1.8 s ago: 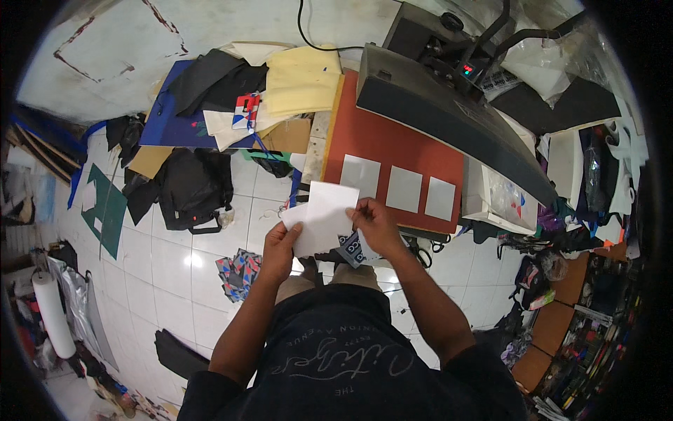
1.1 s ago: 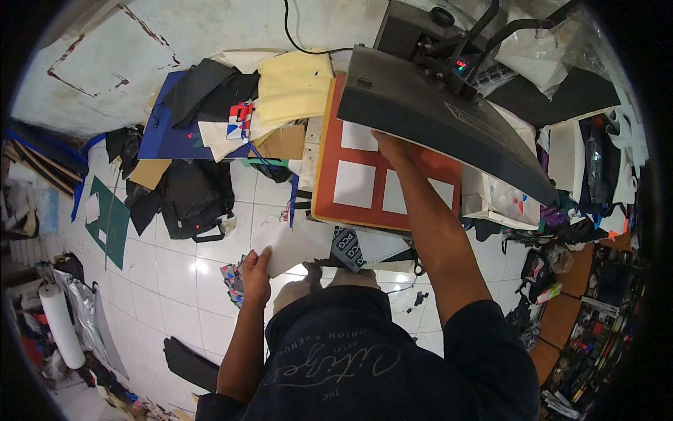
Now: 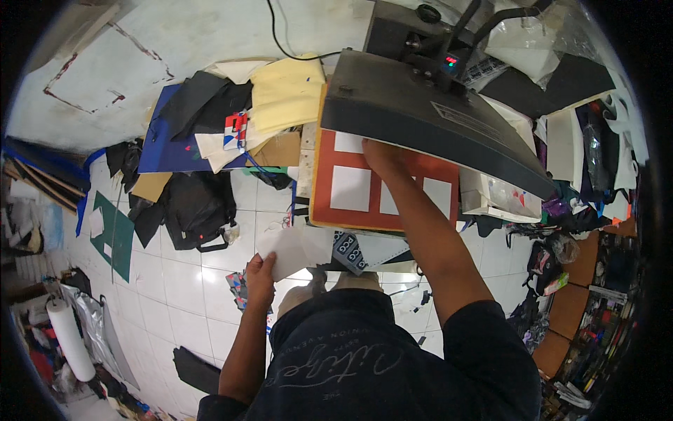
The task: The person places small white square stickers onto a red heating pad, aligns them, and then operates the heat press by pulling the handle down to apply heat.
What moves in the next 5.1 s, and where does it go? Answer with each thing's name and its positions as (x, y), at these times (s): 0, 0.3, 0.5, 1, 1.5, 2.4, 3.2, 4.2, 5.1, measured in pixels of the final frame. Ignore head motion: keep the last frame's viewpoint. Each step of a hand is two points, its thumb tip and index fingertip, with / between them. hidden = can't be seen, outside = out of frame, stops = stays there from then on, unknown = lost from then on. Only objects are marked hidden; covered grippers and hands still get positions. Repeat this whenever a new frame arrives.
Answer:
white fabric square: (349, 142) (366, 145) stops
white fabric square: hidden hidden (346, 239) (384, 234) (405, 220) (399, 152) (402, 155) (422, 156) (422, 156)
stack of white fabric squares: (289, 250) (301, 241) (312, 238) (342, 234) (334, 231) (303, 269) (312, 266) (374, 228) (353, 245)
left hand: (273, 254)/(276, 249) (288, 251)/(285, 241) (307, 235)/(306, 226) (335, 227)/(334, 219) (313, 233)/(314, 226) (290, 270)/(291, 264) (301, 266)/(302, 261) (358, 230)/(360, 225) (333, 246)/(333, 239)
right hand: (365, 131)/(370, 121) (325, 213)/(331, 200) (332, 238)/(339, 229) (367, 232)/(372, 228) (396, 216)/(396, 214) (411, 130)/(421, 127) (414, 129)/(425, 125) (425, 202)/(422, 206) (440, 144)/(448, 130)

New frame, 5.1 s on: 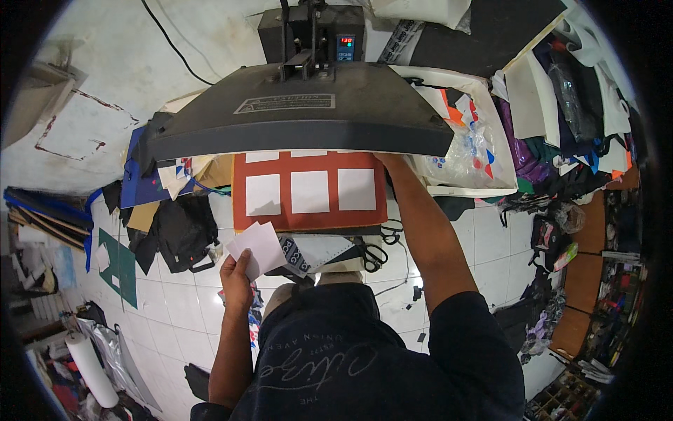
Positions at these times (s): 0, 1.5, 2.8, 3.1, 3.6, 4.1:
stack of white fabric squares: (258, 249) (237, 265) (254, 252) stops
left hand: (246, 252)/(250, 246) (230, 268)/(231, 264) (260, 328)/(263, 329) (276, 320)/(279, 319) (318, 335)/(315, 333) (315, 326)/(310, 324)
right hand: (363, 130)/(372, 113) (369, 136)/(375, 135) (414, 264)/(419, 264) (452, 182)/(453, 179) (424, 165)/(425, 155) (427, 163)/(425, 160)

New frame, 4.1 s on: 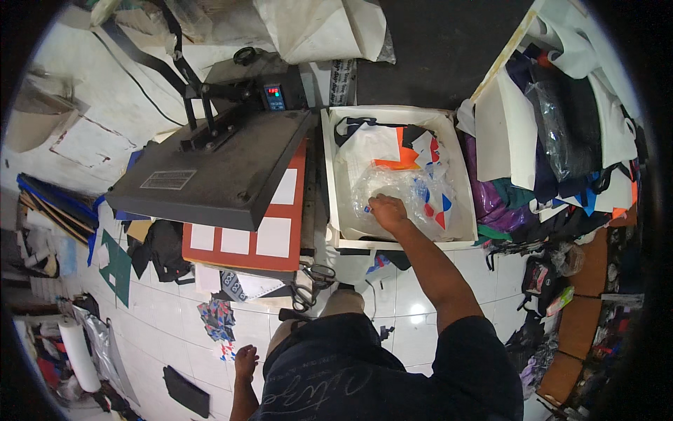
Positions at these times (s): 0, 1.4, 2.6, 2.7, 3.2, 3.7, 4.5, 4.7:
small blue logo sticker: hidden hidden (196, 263) (196, 261) (207, 262) (222, 240) stops
bunch of small blue logo stickers: (368, 208) (216, 275) hidden hidden hidden hidden hidden hidden
left hand: (254, 349)/(253, 347) (219, 259)/(234, 260) (193, 264)/(199, 264) (194, 263)/(199, 264) (203, 264)/(207, 266) (211, 265)/(216, 259) (215, 264)/(218, 248) (215, 263)/(218, 247)
right hand: (374, 209)/(374, 206) (225, 282)/(215, 269) (196, 261)/(202, 255) (197, 262)/(203, 259) (211, 262)/(217, 263) (222, 240)/(231, 239) stops

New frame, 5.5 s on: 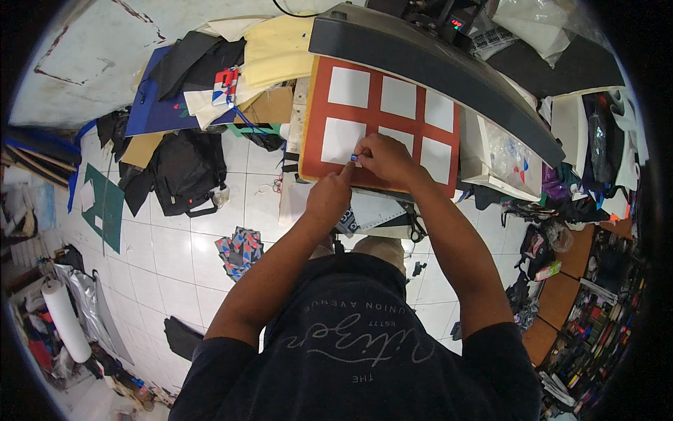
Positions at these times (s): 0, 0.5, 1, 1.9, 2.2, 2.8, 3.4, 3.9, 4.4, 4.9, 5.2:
small blue logo sticker: hidden hidden hidden hidden hidden hidden (358, 218) (379, 222) (388, 211) (394, 198) (401, 164)
bunch of small blue logo stickers: hidden hidden hidden hidden hidden (317, 218) (350, 224) (369, 237) hidden hidden hidden
left hand: (343, 186)/(347, 164) (343, 187)/(349, 163) (345, 189)/(349, 164) (346, 184)/(348, 165) (339, 203)/(335, 189) (323, 211)/(329, 203) (349, 216)/(352, 203) (370, 225)/(373, 214) (384, 214)/(382, 213) (381, 220)/(379, 217) (358, 235)/(359, 232)
right hand: (361, 160)/(363, 155) (360, 157)/(365, 155) (360, 154)/(364, 154) (359, 155)/(364, 152) (359, 154)/(364, 152) (371, 175)/(374, 172) (368, 222)/(365, 213) (388, 221)/(387, 218) (398, 211)/(396, 207) (401, 196)/(400, 194) (403, 161)/(406, 160)

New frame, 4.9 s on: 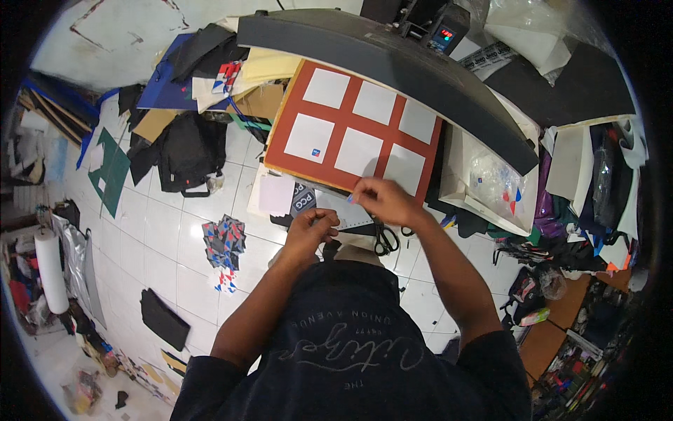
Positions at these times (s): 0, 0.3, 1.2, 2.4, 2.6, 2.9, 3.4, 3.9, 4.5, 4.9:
small blue logo sticker: (351, 199) (369, 169) stops
small blue logo sticker: hidden hidden hidden hidden hidden hidden hidden (349, 228) (361, 220) (365, 217)
bunch of small blue logo stickers: hidden hidden hidden hidden hidden hidden (339, 223) (343, 232) (345, 235) (347, 236)
left hand: (333, 218)/(335, 217) (314, 232)/(317, 231) (301, 236)/(304, 238) (298, 236)/(302, 238) (298, 235)/(301, 238) (297, 233)/(303, 231) (334, 214)/(343, 205) (346, 219)/(354, 210) (352, 221)/(359, 219) (357, 219)/(359, 221)
right hand: (359, 198)/(360, 197) (373, 166)/(378, 167) (370, 165)/(376, 165) (371, 165)/(378, 163) (370, 167)/(377, 164) (379, 161)/(386, 161) (360, 221)/(362, 218) (358, 233)/(355, 223) (367, 220)/(367, 219) (374, 215)/(375, 214)

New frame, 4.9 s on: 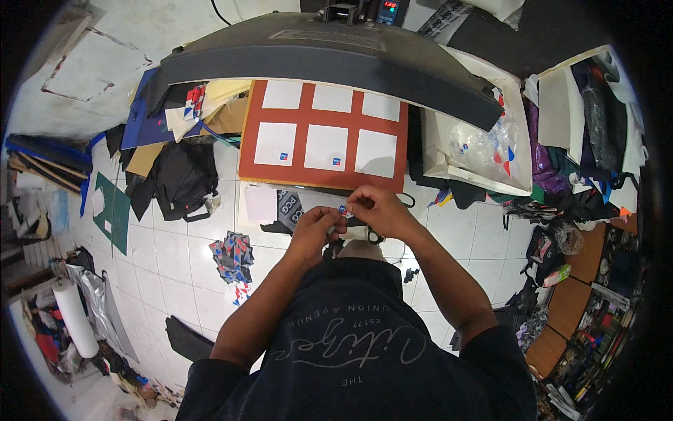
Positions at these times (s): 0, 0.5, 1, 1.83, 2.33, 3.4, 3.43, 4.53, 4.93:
small blue logo sticker: (343, 209) (376, 180) (385, 169) stops
bunch of small blue logo stickers: (330, 232) (332, 236) (315, 240) (314, 242) (314, 243) hidden hidden hidden hidden
left hand: (337, 213)/(340, 214) (338, 219)/(340, 218) (319, 225)/(323, 226) (318, 228)/(322, 227) (317, 229)/(322, 229) (314, 229)/(317, 230) stops
right hand: (351, 206)/(353, 204) (380, 179)/(384, 177) (389, 164)/(395, 165) (389, 164)/(395, 165) (388, 166)/(394, 164) (394, 157)/(401, 156) (396, 154)/(403, 153) (390, 172)/(392, 166) (389, 170)/(391, 164)

